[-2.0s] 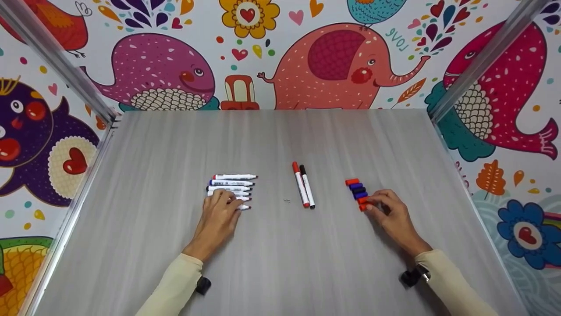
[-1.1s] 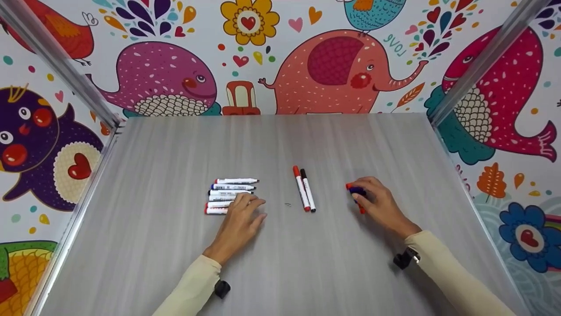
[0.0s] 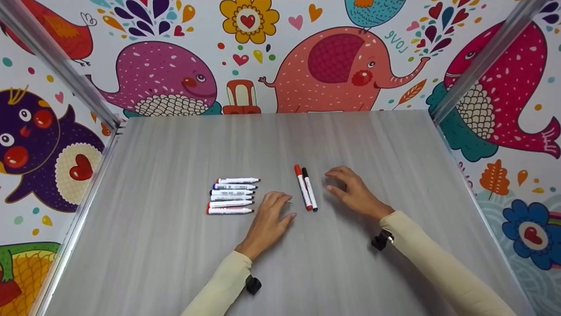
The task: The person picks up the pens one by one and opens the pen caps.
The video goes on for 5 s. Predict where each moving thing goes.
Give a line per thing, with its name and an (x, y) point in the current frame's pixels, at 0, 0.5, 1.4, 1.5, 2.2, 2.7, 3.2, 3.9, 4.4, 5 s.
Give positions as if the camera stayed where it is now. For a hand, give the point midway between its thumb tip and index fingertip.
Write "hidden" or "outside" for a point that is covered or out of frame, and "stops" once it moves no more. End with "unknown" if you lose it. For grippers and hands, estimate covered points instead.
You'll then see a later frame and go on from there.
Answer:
white marker with red tip: (304, 191) (304, 191) (304, 191) (304, 191) (304, 191) (304, 191) (304, 191) (305, 196) (301, 206) (298, 213)
red marker cap: (297, 169) (297, 169) (297, 169) (297, 169) (297, 169) (296, 170) (296, 170) (296, 174) (296, 180) (297, 184)
left hand: (294, 210) (299, 209) (306, 209) (306, 208) (307, 207) (308, 205) (308, 205) (305, 205) (303, 214) (300, 219)
right hand: (326, 186) (317, 185) (305, 182) (304, 181) (300, 175) (299, 175) (298, 176) (297, 178) (296, 185) (294, 191)

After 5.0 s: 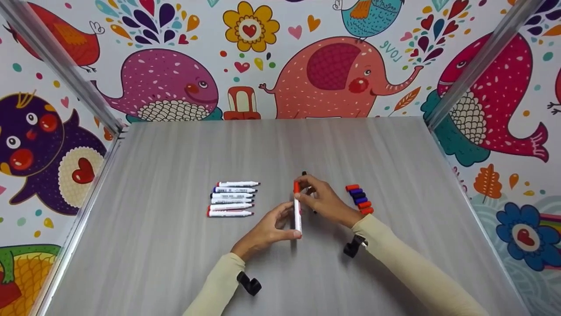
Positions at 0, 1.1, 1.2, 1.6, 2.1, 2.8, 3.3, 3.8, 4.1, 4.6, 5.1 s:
white marker with red tip: (297, 215) (283, 214) (283, 214) (284, 211) (281, 212) (283, 214) (283, 213) (283, 214) (283, 215) (272, 208) (260, 212)
red marker cap: (296, 187) (305, 203) (307, 204) (308, 211) hidden hidden hidden hidden hidden (327, 196) (341, 203)
left hand: (299, 221) (293, 218) (294, 218) (294, 217) (295, 216) (299, 220) (302, 220) (300, 223) (299, 225) (285, 213) (271, 218)
right hand: (293, 194) (297, 206) (297, 208) (298, 216) (297, 216) (298, 221) (299, 221) (299, 222) (300, 224) (322, 205) (336, 210)

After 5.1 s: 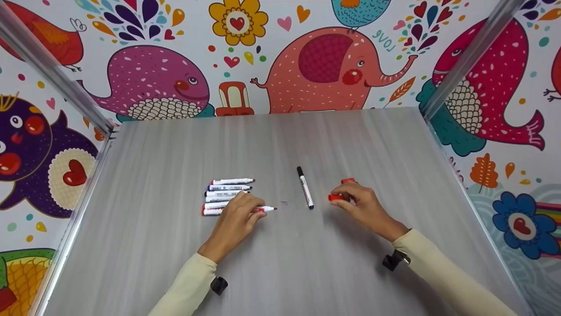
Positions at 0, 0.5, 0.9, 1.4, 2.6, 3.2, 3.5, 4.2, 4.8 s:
white marker with red tip: (254, 210) (240, 215) (231, 217) (228, 217) stops
red marker cap: (336, 197) (348, 204) (355, 211) (364, 211) stops
left hand: (265, 215) (251, 218) (243, 222) (239, 223) (238, 221) (237, 222) (237, 221) (236, 220) (244, 214)
right hand: (331, 205) (344, 212) (351, 217) (360, 218) (363, 217) (363, 216) (364, 215) (363, 214) (359, 206)

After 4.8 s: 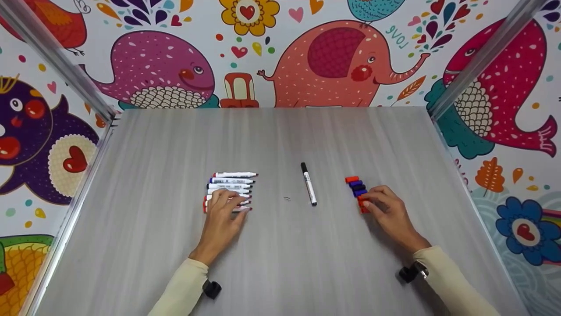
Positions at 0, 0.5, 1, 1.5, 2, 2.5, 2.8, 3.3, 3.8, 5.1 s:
white marker with black tip: (309, 187) (309, 187) (309, 187) (309, 187) (309, 187) (309, 187) (309, 187) (308, 188) (309, 191) (308, 211)
black marker cap: (303, 167) (303, 167) (303, 167) (303, 167) (303, 167) (303, 167) (303, 167) (302, 168) (302, 170) (305, 183)
left hand: (247, 209) (270, 211) (287, 210) (297, 208) (304, 205) (309, 203) (310, 203) (311, 200) (311, 201) (310, 217)
right hand: (363, 206) (346, 193) (327, 185) (315, 181) (310, 176) (307, 174) (306, 174) (304, 173) (302, 174) (302, 188)

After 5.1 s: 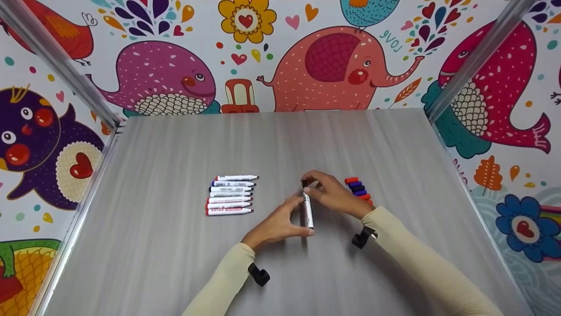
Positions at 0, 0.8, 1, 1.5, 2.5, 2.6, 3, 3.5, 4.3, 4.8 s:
white marker with black tip: (309, 212) (294, 218) (288, 217) (287, 209) (286, 210) (285, 210) (285, 211) (284, 213) (286, 215) (260, 206)
black marker cap: (305, 184) (307, 191) (309, 194) (311, 202) (311, 208) (312, 208) (310, 207) hidden hidden (340, 194)
left hand: (310, 217) (303, 216) (300, 215) (300, 215) (302, 217) (302, 216) (302, 215) (301, 216) (302, 219) (267, 211)
right hand: (302, 189) (303, 198) (303, 201) (304, 210) (301, 216) (301, 215) (300, 215) (300, 219) (304, 222) (333, 201)

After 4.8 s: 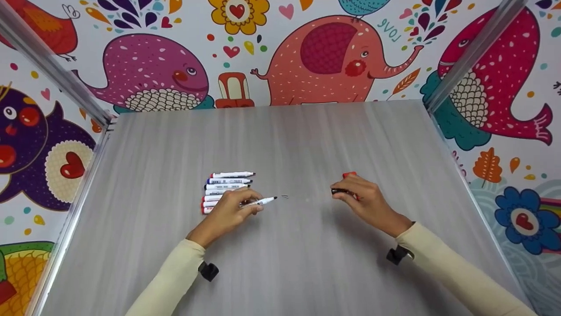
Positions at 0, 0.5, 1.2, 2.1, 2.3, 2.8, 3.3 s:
white marker with black tip: (256, 204) (248, 205) (235, 213) (230, 221) (231, 221) (228, 219) (229, 216)
black marker cap: (337, 190) (342, 192) (355, 202) (368, 211) stops
left hand: (264, 209) (255, 211) (241, 218) (237, 226) (237, 226) (235, 222) (236, 220)
right hand: (331, 198) (337, 198) (354, 209) (366, 216) stops

